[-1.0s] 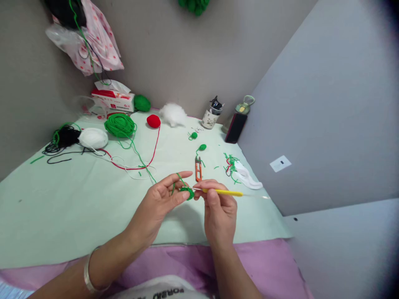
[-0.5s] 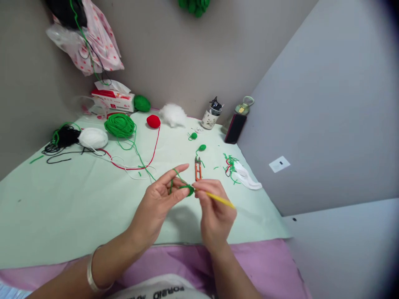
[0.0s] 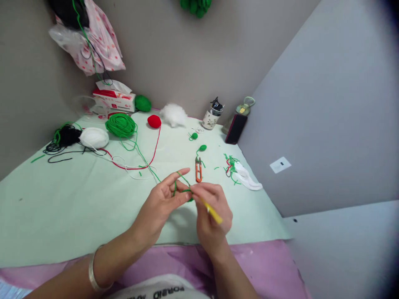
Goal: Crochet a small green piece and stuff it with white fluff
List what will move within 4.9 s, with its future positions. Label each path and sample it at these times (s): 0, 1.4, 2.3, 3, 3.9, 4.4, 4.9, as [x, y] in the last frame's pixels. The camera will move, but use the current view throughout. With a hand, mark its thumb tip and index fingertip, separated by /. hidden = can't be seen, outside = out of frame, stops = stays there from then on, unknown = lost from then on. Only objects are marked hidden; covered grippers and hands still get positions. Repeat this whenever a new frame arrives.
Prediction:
yellow-handled crochet hook: [213, 212] [227, 186] [202, 233] [228, 195] [221, 193] [222, 183] [225, 189]
left hand: [196, 189]/[190, 168] [191, 190]/[193, 176] [193, 191]/[191, 172] [195, 191]/[195, 174] [195, 193]/[193, 171] [190, 193]/[196, 177] [190, 189]/[196, 179]
right hand: [196, 194]/[189, 187] [215, 185]/[205, 187] [190, 203]/[185, 197] [206, 190]/[198, 189] [203, 190]/[198, 189] [217, 179]/[207, 187] [207, 185]/[201, 186]

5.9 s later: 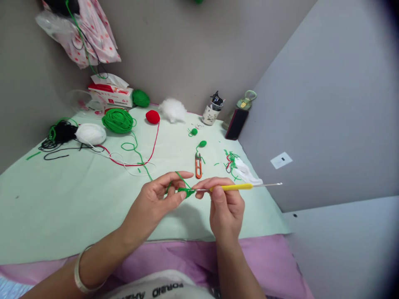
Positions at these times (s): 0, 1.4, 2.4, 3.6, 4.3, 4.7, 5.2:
yellow-handled crochet hook: [233, 188] [223, 190] [203, 234] [224, 192] [223, 208] [229, 192] [223, 188]
left hand: [187, 190]/[191, 177] [192, 187]/[197, 174] [193, 194]/[191, 167] [194, 192]/[197, 176] [188, 191]/[189, 171] [191, 190]/[195, 172] [191, 189]/[195, 175]
right hand: [216, 185]/[205, 187] [204, 183]/[197, 183] [190, 200]/[182, 195] [205, 185]/[197, 186] [198, 198]/[188, 193] [209, 187]/[200, 189] [201, 185]/[193, 186]

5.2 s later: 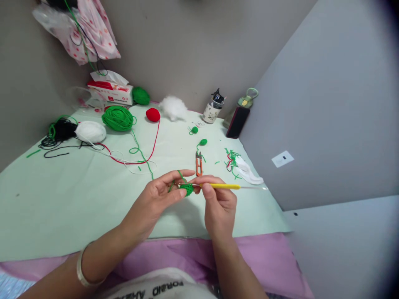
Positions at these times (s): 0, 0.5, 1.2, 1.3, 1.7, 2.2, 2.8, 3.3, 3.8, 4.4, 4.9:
yellow-handled crochet hook: [223, 186] [222, 185] [229, 200] [228, 203] [234, 193] [217, 205] [225, 178] [230, 182] [209, 228] [227, 181] [226, 184]
left hand: [191, 187]/[195, 172] [190, 186]/[193, 170] [182, 187]/[187, 171] [183, 188]/[187, 172] [187, 182]/[190, 169] [188, 181]/[194, 173] [190, 191]/[195, 174] [189, 194]/[193, 175] [190, 184]/[195, 171] [189, 191]/[198, 172] [190, 189]/[194, 175]
right hand: [201, 183]/[193, 183] [205, 181]/[197, 183] [205, 194]/[195, 189] [203, 195]/[192, 191] [212, 186]/[202, 186] [199, 190]/[190, 184] [212, 176]/[203, 181] [214, 182]/[201, 186] [192, 200]/[184, 194] [217, 179]/[208, 185] [209, 182]/[201, 183]

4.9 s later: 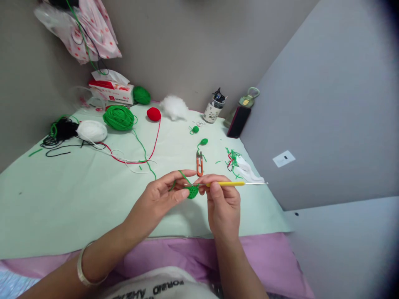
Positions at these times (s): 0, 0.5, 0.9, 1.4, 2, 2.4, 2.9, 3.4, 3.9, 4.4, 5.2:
yellow-handled crochet hook: [228, 184] [234, 190] [226, 208] [203, 221] [226, 179] [226, 183] [229, 187] [234, 206] [235, 196] [196, 230] [228, 184]
small green crochet piece: [192, 191] [188, 191] [190, 191] [187, 188] [184, 191] [186, 191] [183, 191] [185, 189] [184, 190] [189, 191] [188, 193]
left hand: [191, 188]/[195, 174] [189, 190]/[193, 174] [192, 185]/[196, 171] [192, 186]/[195, 171] [191, 194]/[193, 173] [193, 195]/[193, 171] [190, 192]/[192, 172] [185, 188]/[188, 171] [185, 190]/[190, 173] [190, 192]/[191, 167] [189, 191]/[193, 173]
right hand: [211, 181]/[203, 182] [214, 187]/[203, 187] [203, 195]/[195, 189] [193, 195]/[186, 188] [214, 178]/[204, 182] [209, 181]/[198, 184] [210, 185]/[200, 188] [208, 196]/[198, 193] [212, 190]/[201, 191] [189, 196]/[179, 193] [211, 182]/[202, 182]

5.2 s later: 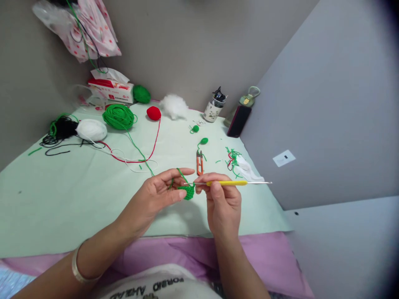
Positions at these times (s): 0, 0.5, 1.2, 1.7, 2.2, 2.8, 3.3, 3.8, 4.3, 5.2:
yellow-handled crochet hook: [229, 183] [229, 187] [226, 182] [227, 182] [199, 234] [228, 187] [226, 190] [230, 182] [215, 213] [224, 202]
small green crochet piece: [188, 192] [187, 193] [188, 192] [185, 193] [187, 191] [185, 192] [188, 191] [184, 190] [180, 186] [186, 189]
left hand: [189, 190]/[193, 172] [188, 190]/[192, 170] [189, 189]/[190, 164] [187, 189]/[187, 165] [191, 191]/[187, 163] [190, 190]/[191, 165] [193, 189]/[195, 170] [187, 189]/[188, 170] [184, 188]/[187, 171] [189, 182]/[194, 174]
right hand: [212, 181]/[203, 181] [207, 183]/[200, 183] [211, 180]/[204, 182] [209, 182]/[201, 186] [189, 200]/[179, 197] [208, 184]/[201, 186] [204, 184]/[198, 184] [210, 183]/[201, 186] [193, 196]/[182, 193] [203, 189]/[195, 184]

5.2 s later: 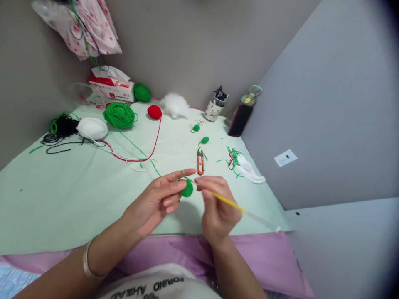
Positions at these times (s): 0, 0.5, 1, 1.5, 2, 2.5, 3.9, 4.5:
yellow-handled crochet hook: [226, 201] [226, 178] [201, 226] [225, 191] [223, 188] [228, 178] [215, 226] [236, 186]
left hand: [191, 181]/[195, 173] [190, 187]/[193, 172] [192, 187]/[191, 167] [195, 185]/[194, 168] [194, 189]/[196, 172] [191, 190]/[194, 172] [187, 186]/[191, 172] [190, 185]/[193, 171]
right hand: [204, 189]/[196, 183] [211, 177]/[203, 181] [192, 197]/[183, 192] [199, 186]/[192, 183] [203, 182]/[196, 182] [212, 178]/[202, 182] [192, 198]/[181, 193] [218, 185]/[209, 188]

